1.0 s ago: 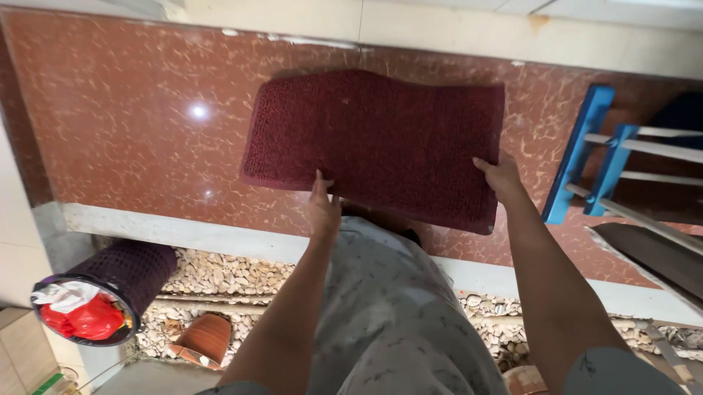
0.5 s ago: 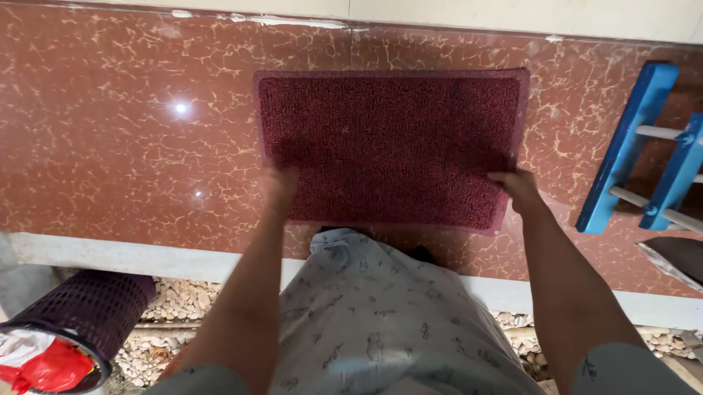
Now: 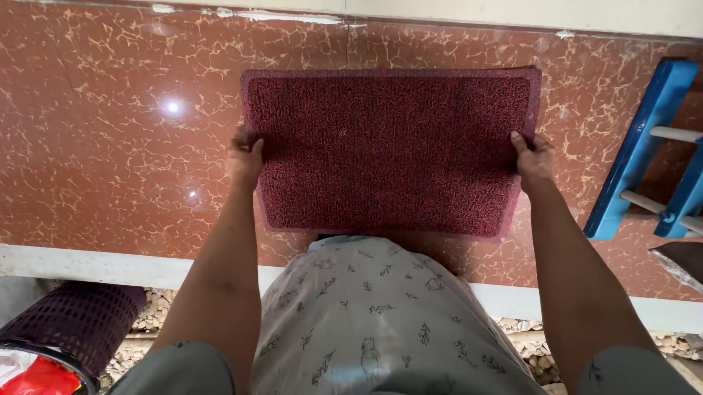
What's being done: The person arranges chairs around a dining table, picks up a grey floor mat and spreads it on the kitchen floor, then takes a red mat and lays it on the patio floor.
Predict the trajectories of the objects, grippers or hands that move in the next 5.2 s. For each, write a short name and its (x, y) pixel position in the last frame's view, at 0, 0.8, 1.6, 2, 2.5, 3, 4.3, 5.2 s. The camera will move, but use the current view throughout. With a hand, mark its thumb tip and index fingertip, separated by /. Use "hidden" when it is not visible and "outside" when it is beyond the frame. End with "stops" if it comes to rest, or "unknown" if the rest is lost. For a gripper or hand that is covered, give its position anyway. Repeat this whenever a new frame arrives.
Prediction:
dark red floor mat: (389, 151) (433, 122) (430, 120) (430, 116) (430, 116) (430, 116) (430, 116) hidden
left hand: (262, 143)/(248, 143) (294, 99)/(281, 99) (304, 112)/(270, 85) (349, 170)/(339, 117) (325, 188)/(294, 141) (81, 292)/outside unknown
right hand: (513, 134)/(513, 139) (570, 106)/(584, 107) (558, 104)/(607, 99) (447, 161)/(496, 109) (446, 184)/(471, 135) (351, 210)/(356, 76) unknown

